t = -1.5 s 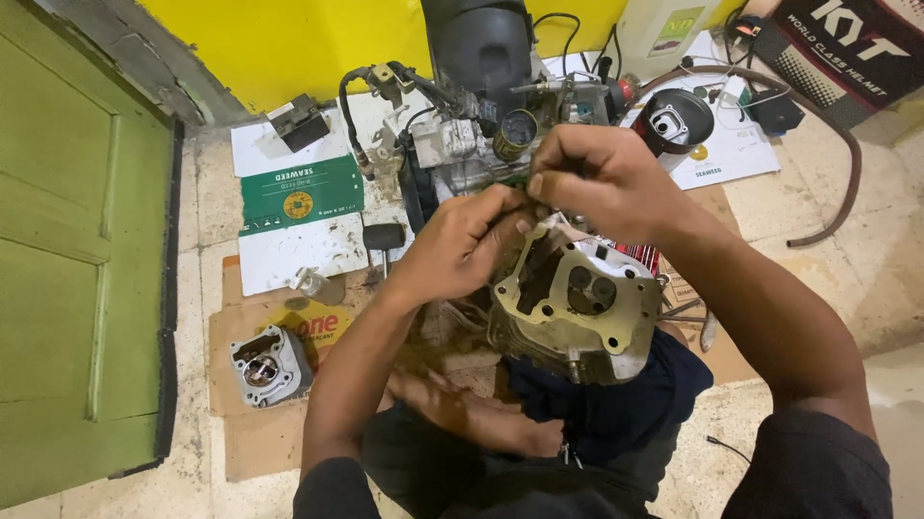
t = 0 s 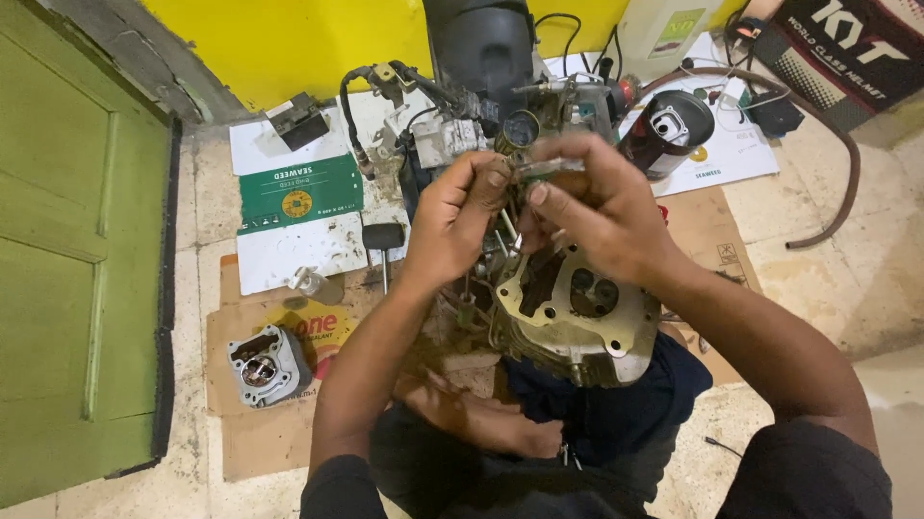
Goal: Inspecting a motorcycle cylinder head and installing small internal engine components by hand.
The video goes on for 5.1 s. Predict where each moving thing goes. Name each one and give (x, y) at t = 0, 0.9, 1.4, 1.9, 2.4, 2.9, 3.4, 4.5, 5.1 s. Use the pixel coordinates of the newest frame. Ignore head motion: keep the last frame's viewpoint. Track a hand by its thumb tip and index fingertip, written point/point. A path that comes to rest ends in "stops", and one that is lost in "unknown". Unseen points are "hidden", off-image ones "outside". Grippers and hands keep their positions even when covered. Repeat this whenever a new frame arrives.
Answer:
small cylindrical metal engine part: (528, 170) (523, 208) (538, 227) (510, 183) (501, 181) (497, 172) (497, 175) (497, 183) (483, 176)
left hand: (496, 170)/(517, 178) (507, 211)/(521, 214) (532, 239)/(535, 250) (505, 191)/(501, 209) (491, 173)/(499, 188) (485, 177)/(502, 178) (471, 174)/(500, 164) (497, 205)/(503, 189) (474, 185)/(491, 155)
right hand: (537, 191)/(520, 147) (539, 208)/(519, 189) (550, 207)/(539, 220) (528, 179)/(525, 170) (507, 212)/(514, 201) (514, 236)/(517, 228) (519, 202)/(521, 227) (499, 253)/(518, 250) (500, 270)/(501, 261)

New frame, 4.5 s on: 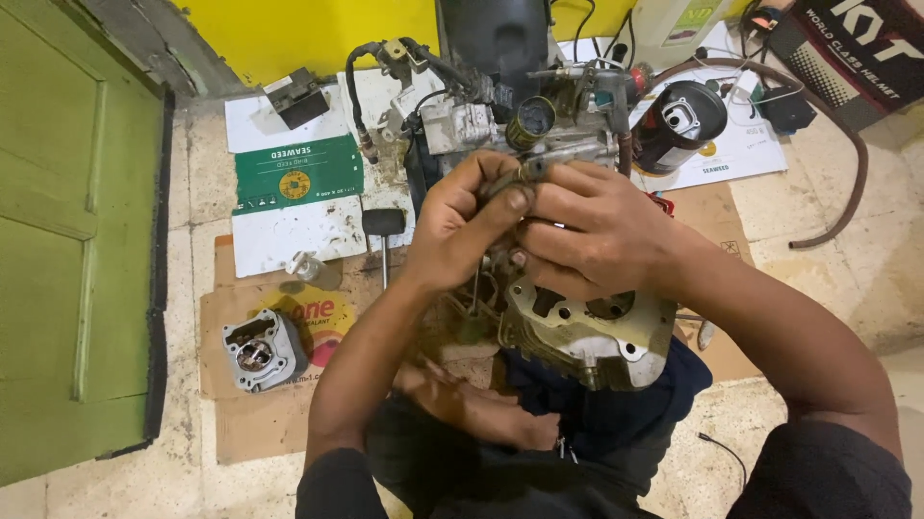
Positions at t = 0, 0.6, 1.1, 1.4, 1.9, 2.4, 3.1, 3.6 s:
small cylindrical metal engine part: (520, 173) (506, 165) (537, 202) (519, 183) (517, 172) (517, 174) (510, 158) (540, 194)
left hand: (519, 197)/(525, 180) (495, 174)/(515, 143) (530, 211)/(550, 208) (526, 188)/(541, 190) (496, 177)/(519, 177) (515, 195)/(512, 206) (493, 174)/(519, 169) (536, 204)/(562, 189)
right hand: (519, 248)/(539, 246) (520, 267)/(521, 257) (558, 160)/(560, 188) (539, 168)/(544, 166) (536, 199)/(537, 192) (537, 159)/(549, 164) (531, 240)/(538, 238) (555, 168)/(550, 186)

